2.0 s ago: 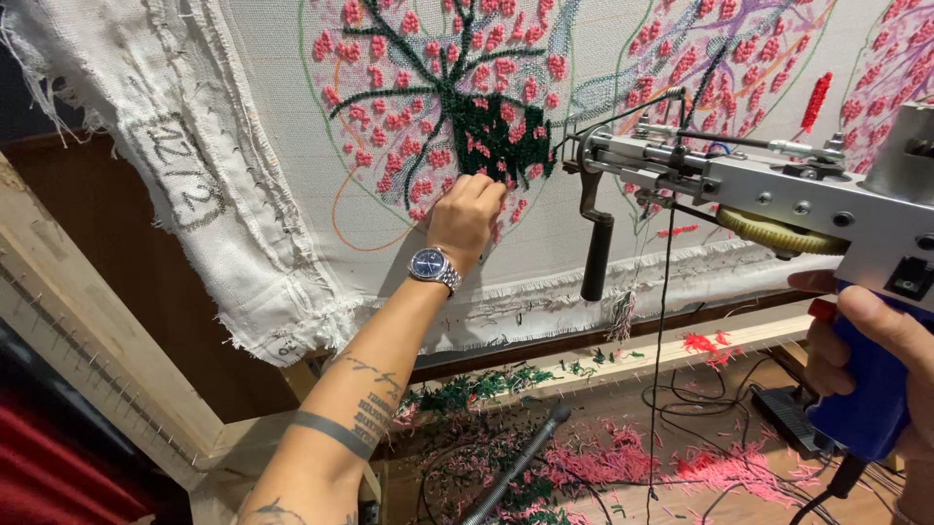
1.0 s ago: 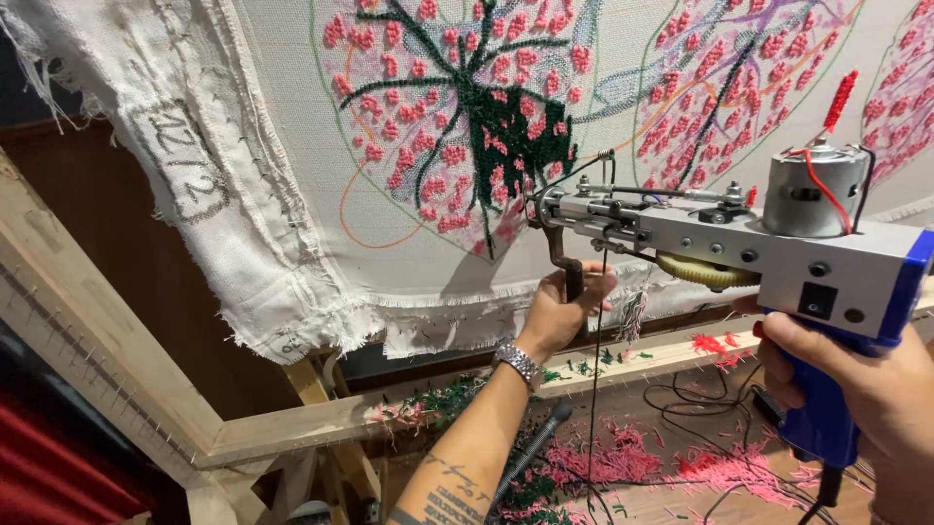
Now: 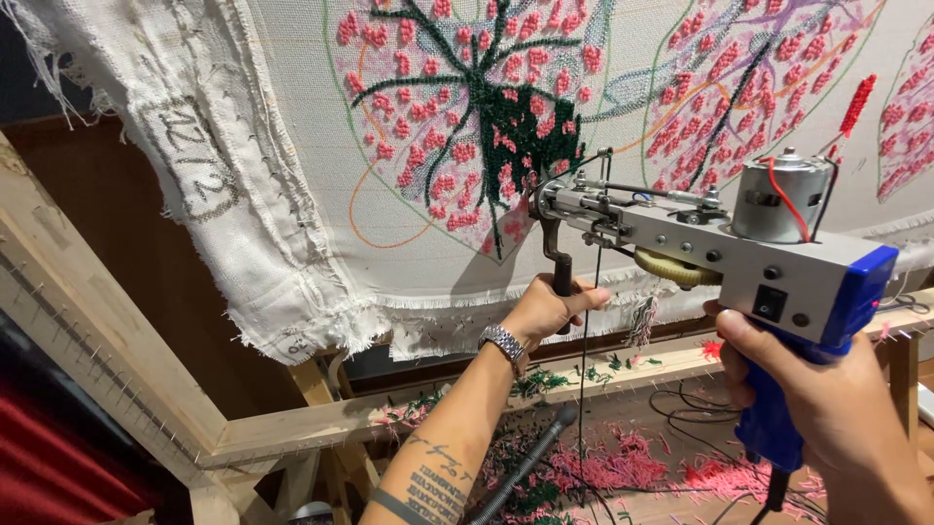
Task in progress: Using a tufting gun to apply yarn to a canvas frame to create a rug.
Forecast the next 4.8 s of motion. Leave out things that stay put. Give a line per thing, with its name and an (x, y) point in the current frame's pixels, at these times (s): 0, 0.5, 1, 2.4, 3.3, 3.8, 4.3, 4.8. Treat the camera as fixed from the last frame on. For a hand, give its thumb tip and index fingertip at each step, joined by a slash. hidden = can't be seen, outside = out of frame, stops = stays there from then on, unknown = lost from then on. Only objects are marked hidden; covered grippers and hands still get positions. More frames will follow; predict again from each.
silver and blue tufting gun: (722, 260) (671, 280) (672, 286) (691, 280) (838, 276) (815, 275) (763, 280) (720, 294)
dark green yarn strand: (585, 343) (586, 347) hidden (595, 287) (648, 358) (625, 358) (614, 359) (612, 348)
left hand: (608, 295)/(599, 306) (580, 267)/(583, 266) (578, 265)/(574, 265) (579, 254)/(576, 256) (646, 292)/(656, 282) (638, 296)/(640, 303) (627, 295)/(624, 302) (562, 256)/(570, 273)
right hand: (729, 323)/(735, 323) (646, 337)/(655, 350) (640, 343)/(646, 351) (658, 333)/(661, 339) (870, 354)/(821, 338) (838, 354)/(810, 365) (765, 349)/(775, 365) (703, 358)/(717, 350)

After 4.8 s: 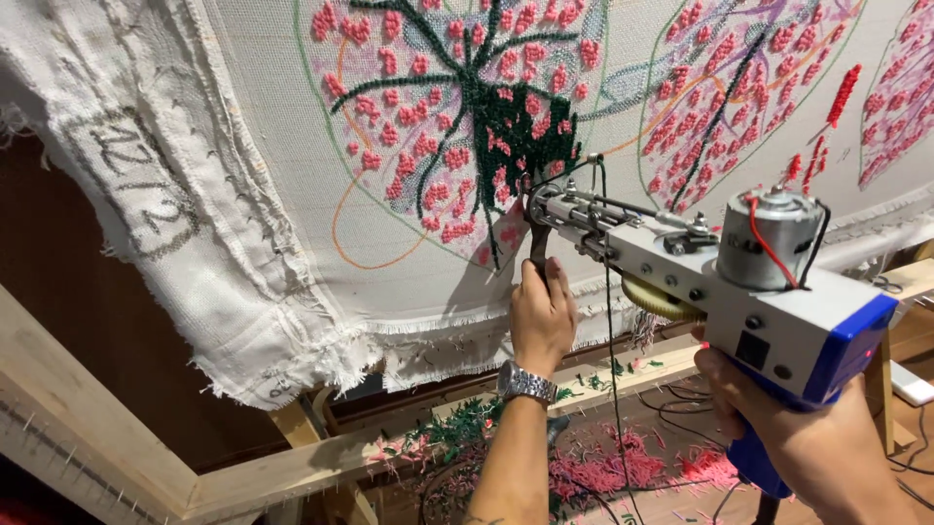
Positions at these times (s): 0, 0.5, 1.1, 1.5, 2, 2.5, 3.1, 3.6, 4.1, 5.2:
silver and blue tufting gun: (715, 295) (724, 323) (753, 330) (726, 317) (748, 334) (758, 337) (718, 312) (659, 298) (655, 297) (658, 288)
dark green yarn strand: (611, 357) (611, 371) (612, 381) (589, 381) (606, 384) (604, 385) (592, 376) (565, 369) hidden hidden
left hand: (548, 263)/(555, 279) (544, 270)/(542, 284) (542, 276)/(532, 296) (532, 269)/(527, 290) (536, 276)/(528, 299) (536, 275)/(523, 298) (524, 268)/(523, 292) (505, 252)/(496, 259) (502, 245)/(498, 267) (496, 232)/(488, 246)
right hand: (707, 362)/(718, 352) (710, 390)/(712, 382) (747, 410)/(741, 392) (715, 394)/(716, 385) (742, 410)/(739, 379) (741, 409)/(742, 375) (710, 387)/(721, 380) (635, 369)/(645, 383) (627, 366)/(632, 371) (621, 351)/(623, 357)

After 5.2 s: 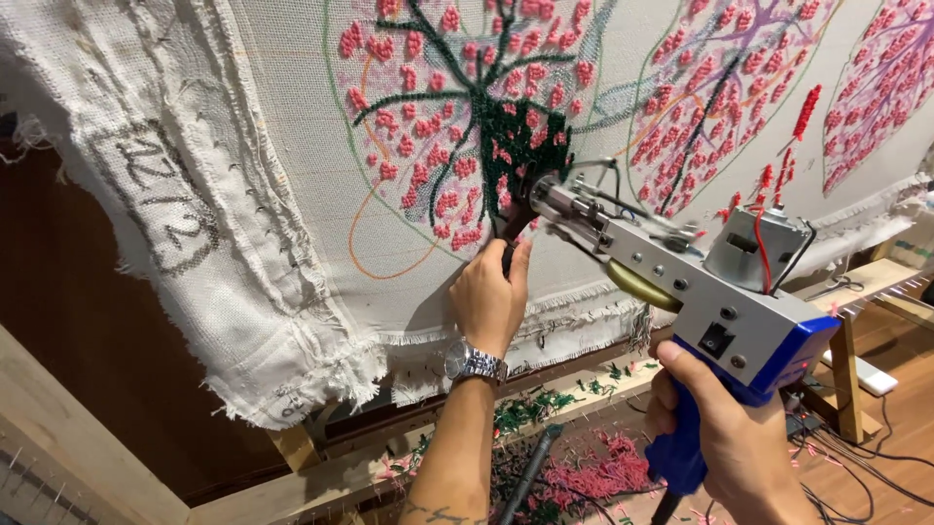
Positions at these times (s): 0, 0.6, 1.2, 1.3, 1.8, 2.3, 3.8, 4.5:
silver and blue tufting gun: (693, 289) (789, 277) (850, 268) (854, 267) (871, 250) (846, 236) (897, 242) (889, 243)
dark green yarn strand: hidden (693, 349) (714, 347) (710, 347) (689, 343) (701, 334) (745, 337) (740, 340)
left hand: (524, 240)/(511, 254) (585, 265)/(588, 274) (687, 271)/(691, 256) (689, 275)/(696, 253) (714, 280)/(725, 290) (632, 265)/(596, 257) (569, 209)/(558, 214) (560, 192)/(552, 190)
right hand: (669, 349)/(668, 356) (805, 350)/(782, 337) (870, 350)/(827, 326) (867, 347)/(820, 320) (899, 333)/(837, 306) (890, 324)/(835, 313) (927, 325)/(858, 316) (915, 327)/(869, 335)

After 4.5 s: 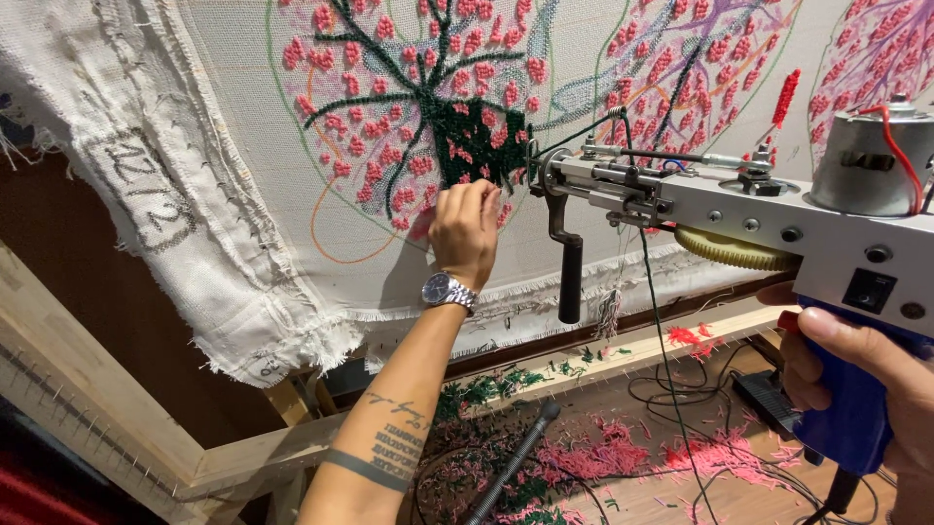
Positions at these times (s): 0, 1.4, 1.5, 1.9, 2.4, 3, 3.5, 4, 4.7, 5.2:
silver and blue tufting gun: (795, 236) (780, 239) (779, 239) (767, 240) (752, 250) (749, 261) (765, 262) (778, 262) (754, 258) (682, 274)
dark green yarn strand: (658, 328) (650, 333) (649, 334) (644, 336) (630, 344) (622, 353) (615, 351) (616, 350) (614, 347) (607, 345)
left hand: (494, 192)/(491, 191) (501, 196)/(497, 189) (497, 193)/(493, 186) (477, 212)/(480, 213) (494, 216)/(487, 215) (588, 285)/(607, 274) (610, 297)/(617, 302) (612, 302)/(617, 306) (614, 299)/(608, 309) (587, 269)/(584, 275)
right hand: (810, 318)/(783, 328) (792, 315)/(760, 302) (792, 316)/(754, 303) (779, 317)/(753, 305) (763, 320)/(748, 309) (769, 327)/(752, 323) (792, 334)/(767, 326) (818, 333)/(769, 320) (781, 329)/(759, 324) (672, 342)/(686, 341)

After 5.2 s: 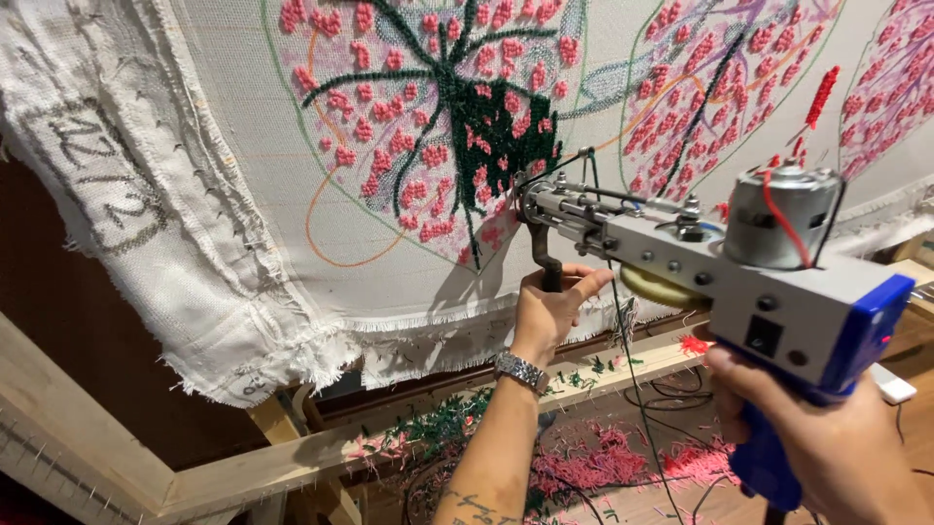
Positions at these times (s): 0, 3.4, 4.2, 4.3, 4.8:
silver and blue tufting gun: (722, 284) (890, 277) (849, 246) (812, 230) (570, 152)
dark green yarn strand: (628, 357) (690, 389) (666, 367) (643, 348) (573, 325)
left hand: (607, 273)/(601, 279) (653, 291)/(684, 306) (613, 286)/(628, 286) (586, 273)/(600, 279) (427, 260)/(447, 249)
right hand: (717, 364)/(729, 362) (930, 362)/(858, 347) (888, 336)/(781, 338) (710, 381)/(673, 396) (882, 420)/(897, 446)

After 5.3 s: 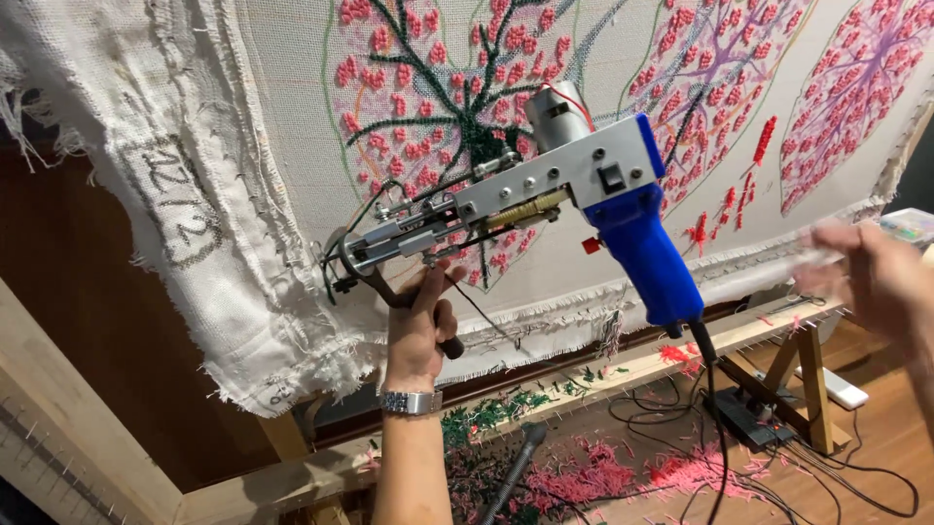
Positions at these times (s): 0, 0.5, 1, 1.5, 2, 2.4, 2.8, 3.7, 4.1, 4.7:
silver and blue tufting gun: (558, 184) (582, 187) (628, 198) (701, 241) (748, 263) (803, 293) (783, 297) (725, 280) (667, 293) (663, 285)
dark green yarn strand: (489, 321) (493, 317) (490, 338) (534, 358) (549, 391) (561, 403) (580, 391) (562, 364) (549, 353) (549, 330)
left hand: (433, 272)/(446, 266) (440, 270)/(457, 264) (465, 270)/(477, 265) (545, 302)/(551, 306) (568, 329)/(560, 335) (608, 311)/(606, 308) (602, 299)/(582, 294) (572, 280)/(562, 285) (528, 266)/(525, 292) (524, 257)/(525, 282)
right hand: (862, 219)/(809, 232) (747, 31)/(727, 39) (724, 260)/(647, 253) (741, 273)/(701, 313) (798, 292)/(729, 327) (864, 347)/(804, 371) (824, 350)/(788, 354) (741, 326)/(734, 328) (650, 347)/(662, 360) (646, 338)/(653, 347)

